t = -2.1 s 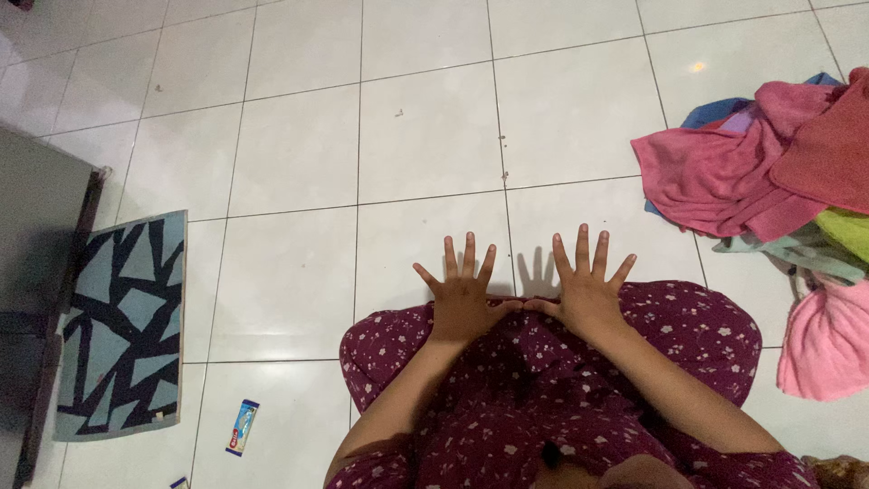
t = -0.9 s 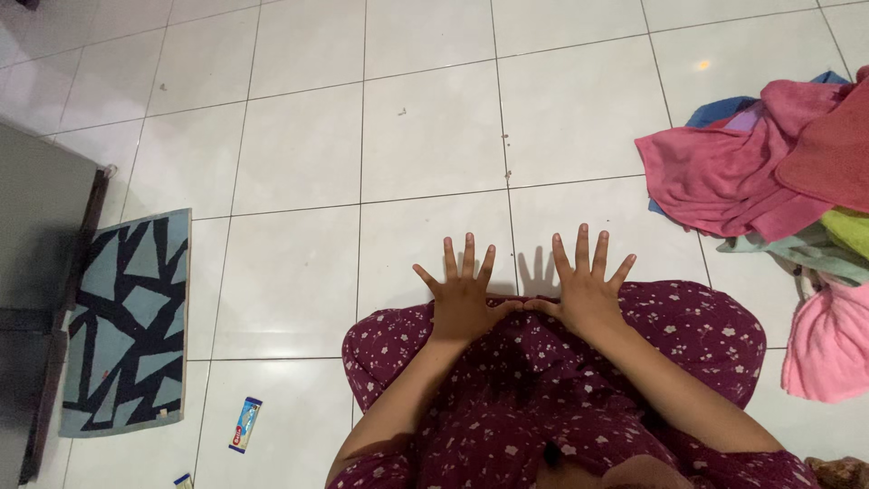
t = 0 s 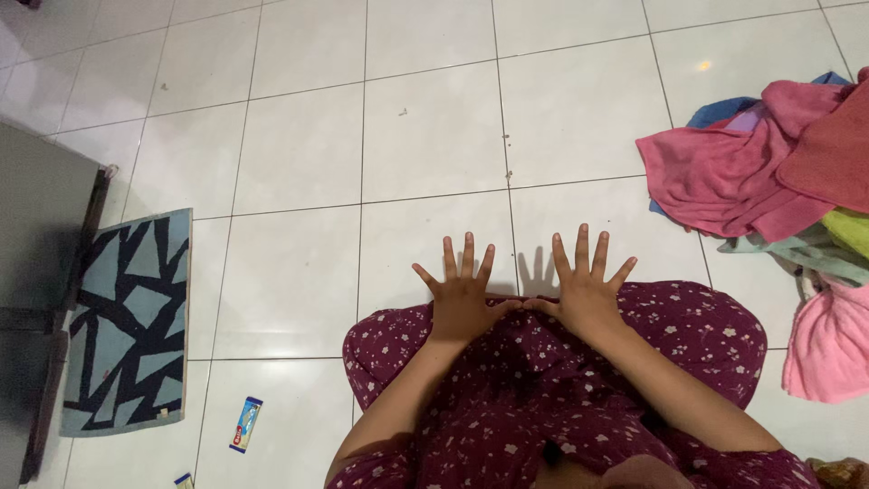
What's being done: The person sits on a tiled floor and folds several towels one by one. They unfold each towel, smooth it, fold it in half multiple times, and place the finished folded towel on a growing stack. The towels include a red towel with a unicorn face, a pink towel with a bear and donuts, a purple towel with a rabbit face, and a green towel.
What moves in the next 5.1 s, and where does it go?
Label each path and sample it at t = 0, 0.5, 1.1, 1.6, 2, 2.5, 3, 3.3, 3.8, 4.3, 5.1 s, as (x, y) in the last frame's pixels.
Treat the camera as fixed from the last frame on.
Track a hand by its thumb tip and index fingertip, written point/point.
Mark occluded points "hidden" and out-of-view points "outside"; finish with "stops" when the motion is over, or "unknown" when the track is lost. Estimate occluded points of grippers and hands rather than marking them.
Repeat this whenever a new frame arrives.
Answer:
red towel with unicorn face: (838, 151) (838, 151) (838, 151) outside outside (642, 161) (450, 221) (458, 191) (548, 237) (549, 220) (511, 200)
left hand: (519, 304)/(490, 244) (543, 302)/(519, 233) (681, 231)/(697, 168) (688, 261)/(705, 211) (693, 221)/(698, 134) (561, 172)/(576, 145) (442, 153)/(436, 124) (394, 67)/(391, 30) (486, 267)/(502, 293) (498, 224)/(518, 253) (376, 144)/(390, 148)
right hand: (529, 311)/(556, 237) (552, 301)/(589, 230) (720, 205)/(769, 172) (777, 180)/(785, 176) outside (580, 180)/(592, 143) (482, 254)/(491, 181) (495, 264)/(486, 249) (606, 181)/(588, 174) (595, 171)/(572, 168) (654, 169)/(652, 168)

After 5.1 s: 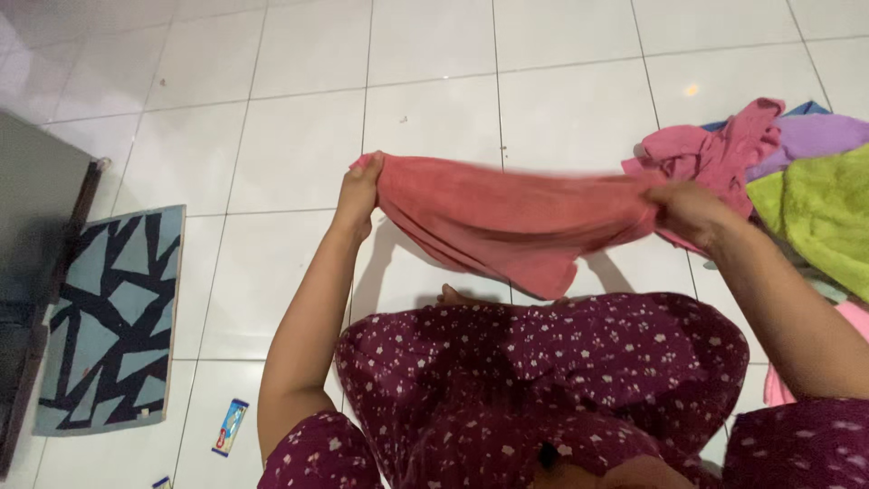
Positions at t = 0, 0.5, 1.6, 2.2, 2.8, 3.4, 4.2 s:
red towel with unicorn face: (509, 217) (507, 180) (516, 213) (504, 82) (508, 191) (533, 171) (531, 189)
left hand: (377, 155)/(391, 159) (354, 135)/(367, 135) (358, 160)/(353, 160) (337, 104)/(331, 106) (419, 259)/(410, 259) (342, 177)/(347, 168) (347, 131)/(345, 133)
right hand: (648, 195)/(646, 194) (665, 151)/(692, 118) (700, 124)/(694, 110) (721, 85)/(722, 86) (598, 233)/(616, 235) (724, 119)/(732, 109) (713, 108)/(725, 107)

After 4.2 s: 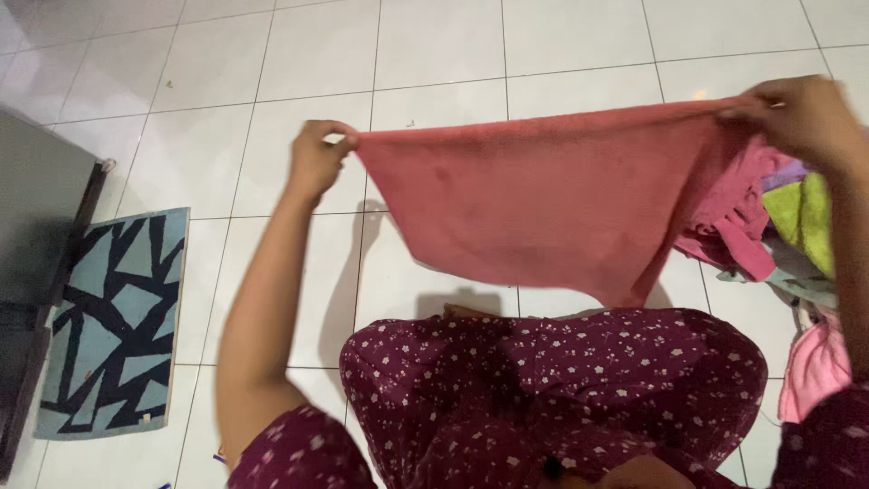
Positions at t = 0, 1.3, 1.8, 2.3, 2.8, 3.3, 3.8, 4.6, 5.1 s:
red towel with unicorn face: (543, 197) (517, 206) (516, 227) (516, 227) (516, 227) (516, 227) (516, 227) (517, 229) (508, 28)
left hand: (356, 137)/(353, 138) (411, 284)/(418, 286) (441, 278)/(422, 257) (475, 241)/(457, 221) (487, 261)/(467, 242) (450, 255)/(427, 246) (482, 171)/(474, 152) (430, 185)/(427, 184) (374, 93)/(372, 78)
right hand: (734, 118)/(745, 118) (625, 273)/(622, 268) (563, 264)/(573, 249) (530, 232)/(543, 214) (495, 273)/(497, 246) (576, 240)/(603, 229) (493, 172)/(498, 156) (582, 168)/(589, 176) (666, 56)/(667, 48)

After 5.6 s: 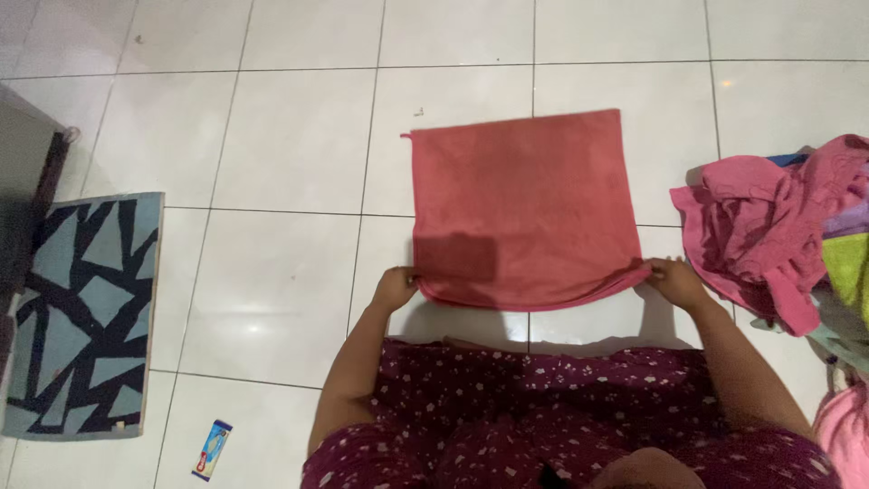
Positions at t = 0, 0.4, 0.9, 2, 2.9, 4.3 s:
red towel with unicorn face: (523, 211) (529, 265) (526, 256) (524, 254) (529, 265) (538, 247)
left hand: (418, 280)/(419, 274) (411, 309)/(417, 311) (412, 227)/(422, 232) (459, 234)/(437, 210) (450, 315)/(444, 288) (464, 266)/(451, 262)
right hand: (641, 275)/(637, 265) (676, 312)/(677, 313) (632, 211)/(633, 212) (606, 226)/(628, 207) (598, 291)/(631, 260) (542, 259)/(554, 234)

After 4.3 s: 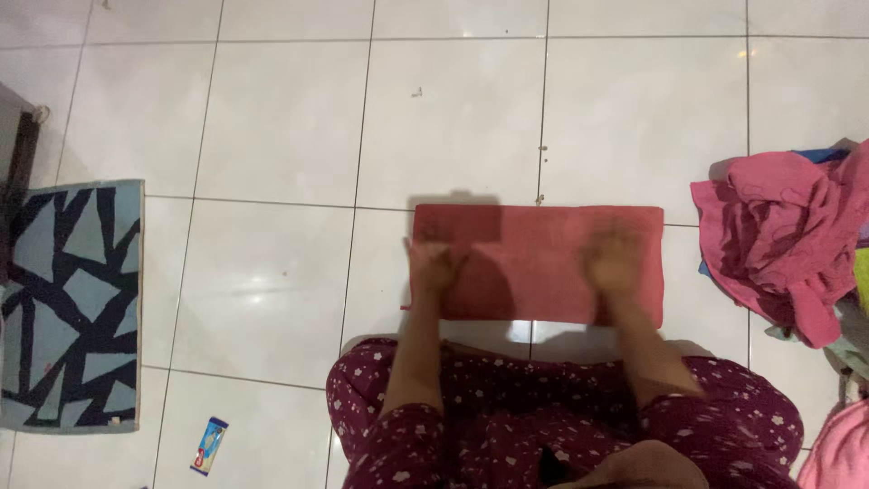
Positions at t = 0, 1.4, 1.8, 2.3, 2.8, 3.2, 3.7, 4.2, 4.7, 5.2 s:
red towel with unicorn face: (535, 264) (535, 264) (573, 263) (533, 264) (573, 265) (566, 257) (564, 266) (521, 252) (356, 189) (344, 197)
left hand: (468, 254)/(455, 248) (526, 250)/(519, 219) (520, 245)/(509, 237) (501, 270)/(468, 250) (561, 274)/(537, 240) (566, 269)/(546, 236) (555, 291)/(514, 267) (506, 245)/(519, 231) (352, 197)/(327, 177) (366, 218)/(348, 198)
right hand: (551, 249)/(565, 221) (545, 247)/(569, 226) (541, 236)/(565, 217) (511, 255)/(511, 244) (616, 243)/(592, 251) (584, 254)/(594, 231) (593, 282)/(623, 269) (550, 275)/(542, 260) (389, 215)/(398, 188) (372, 228)/(379, 193)

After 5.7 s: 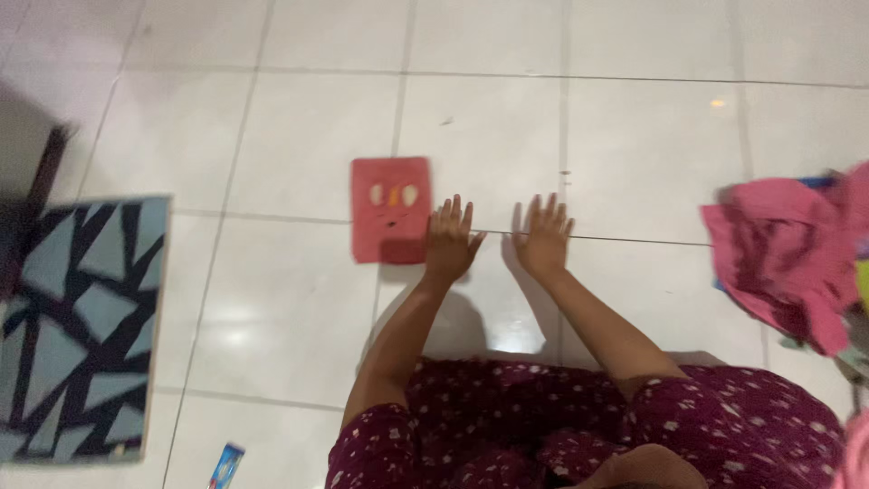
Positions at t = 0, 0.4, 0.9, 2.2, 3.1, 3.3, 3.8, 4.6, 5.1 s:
large dark pink towel: (783, 251) (783, 251) (755, 238) (553, 288) (638, 107) (603, 162) (551, 201) (567, 257) (574, 274)
left hand: (483, 234)/(465, 205) (675, 256)/(679, 214) (743, 289)/(729, 280) (489, 277)/(485, 268) (497, 29)/(489, 8) (461, 145)/(445, 120) (473, 306)/(474, 291) (455, 295)/(441, 292) (479, 280)/(467, 281)
right hand: (511, 233)/(539, 196) (711, 265)/(776, 246) (737, 290)/(747, 291) (559, 307)/(562, 306) (819, 263)/(813, 243) (558, 341)/(565, 319) (611, 295)/(609, 275) (632, 316)/(644, 302) (633, 273)/(645, 277)

